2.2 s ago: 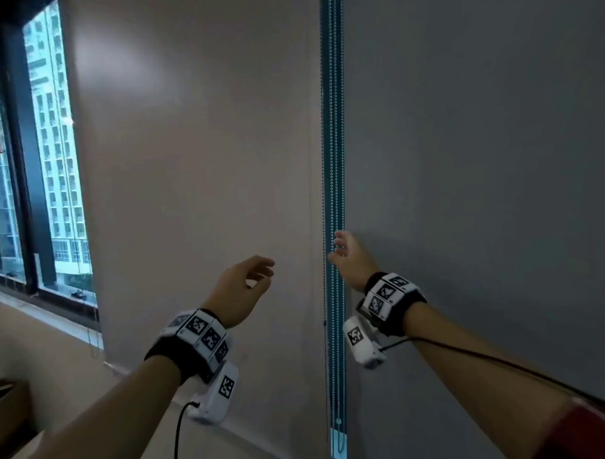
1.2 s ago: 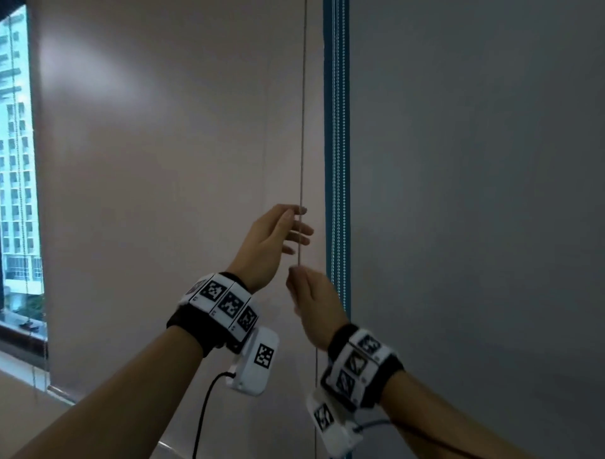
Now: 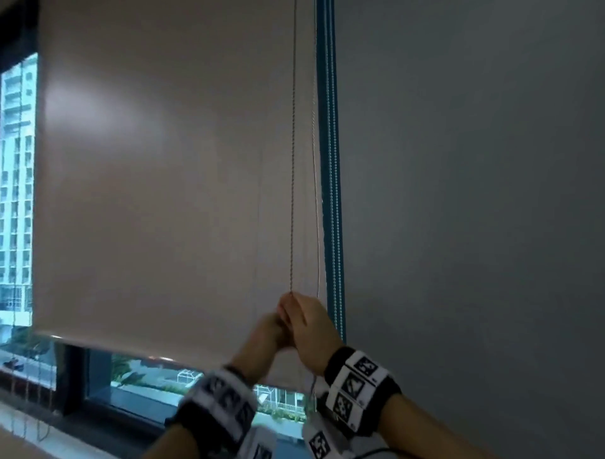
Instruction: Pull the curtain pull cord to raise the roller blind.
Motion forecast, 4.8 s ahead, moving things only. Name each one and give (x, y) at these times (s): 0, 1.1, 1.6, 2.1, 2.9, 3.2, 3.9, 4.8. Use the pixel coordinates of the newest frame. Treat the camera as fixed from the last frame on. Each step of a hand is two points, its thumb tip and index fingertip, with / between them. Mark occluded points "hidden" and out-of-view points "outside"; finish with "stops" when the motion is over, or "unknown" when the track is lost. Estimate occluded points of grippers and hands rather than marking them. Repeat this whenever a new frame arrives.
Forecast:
beaded pull cord: (291, 274) (292, 278) (319, 260) (291, 232) (305, 163) (291, 150) (297, 166) (316, 141)
beige roller blind: (180, 180) (178, 143) (178, 97) (175, 30) outside outside outside outside
left hand: (296, 327)/(314, 330) (294, 219)/(309, 232) (318, 316)/(331, 321) (298, 154)/(314, 160) (277, 155)/(301, 163) (295, 75)/(308, 82) (290, 217)/(305, 218) (318, 128)/(335, 148)
right hand: (284, 293)/(284, 322) (289, 346)/(278, 367) (317, 198)/(307, 222) (288, 312)/(285, 351) (305, 156)/(295, 176) (288, 238)/(280, 270) (295, 165)/(281, 176) (326, 231)/(297, 226)

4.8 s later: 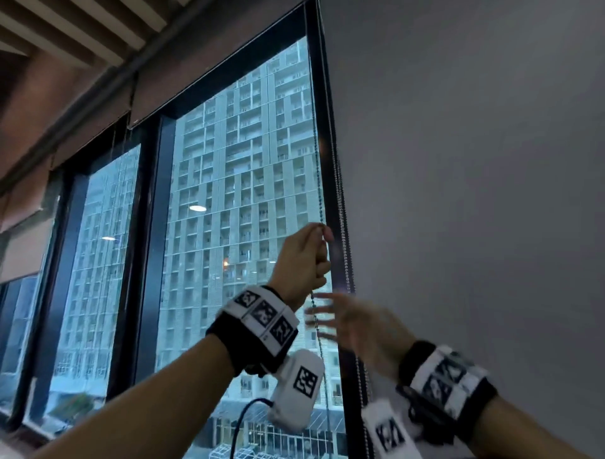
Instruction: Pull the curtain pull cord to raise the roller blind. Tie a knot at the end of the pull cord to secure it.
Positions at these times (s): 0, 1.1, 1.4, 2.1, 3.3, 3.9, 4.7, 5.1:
beaded pull cord: (320, 232) (306, 282) (303, 308) (340, 403) outside outside outside outside
beige roller blind: (208, 47) (177, 61) (154, 108) hidden hidden hidden hidden hidden
left hand: (317, 227)/(331, 241) (306, 318)/(318, 332) (298, 355)/(311, 369) outside outside outside outside outside
right hand: (330, 307)/(308, 302) (355, 275)/(349, 273) (319, 302)/(324, 306) outside outside outside outside outside

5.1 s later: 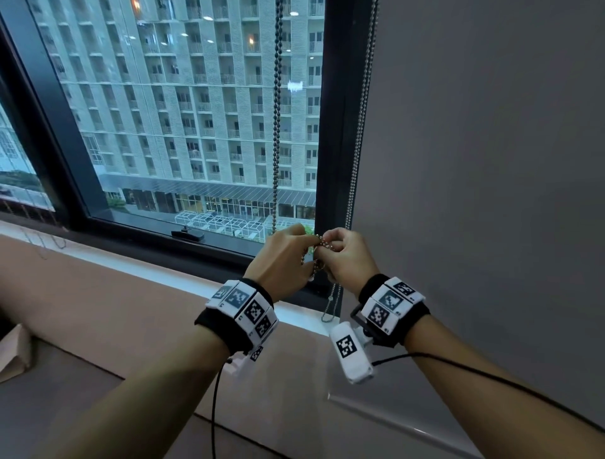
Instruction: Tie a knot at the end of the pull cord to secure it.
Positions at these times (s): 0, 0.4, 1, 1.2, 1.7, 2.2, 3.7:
beaded pull cord: (276, 218) (278, 219) (276, 215) (277, 214) (271, 217) (247, 226) (296, 220)
left hand: (312, 263)/(323, 247) (312, 259)/(323, 249) (316, 254)/(321, 230) (314, 256)/(322, 231) (311, 257)/(316, 244) (294, 253)/(281, 269) (284, 305)/(305, 282)
right hand: (312, 248)/(319, 242) (311, 247)/(314, 260) (328, 243)/(328, 252) (323, 269)/(321, 256) (309, 264)/(314, 279) (334, 265)/(346, 298) (321, 341)/(315, 333)

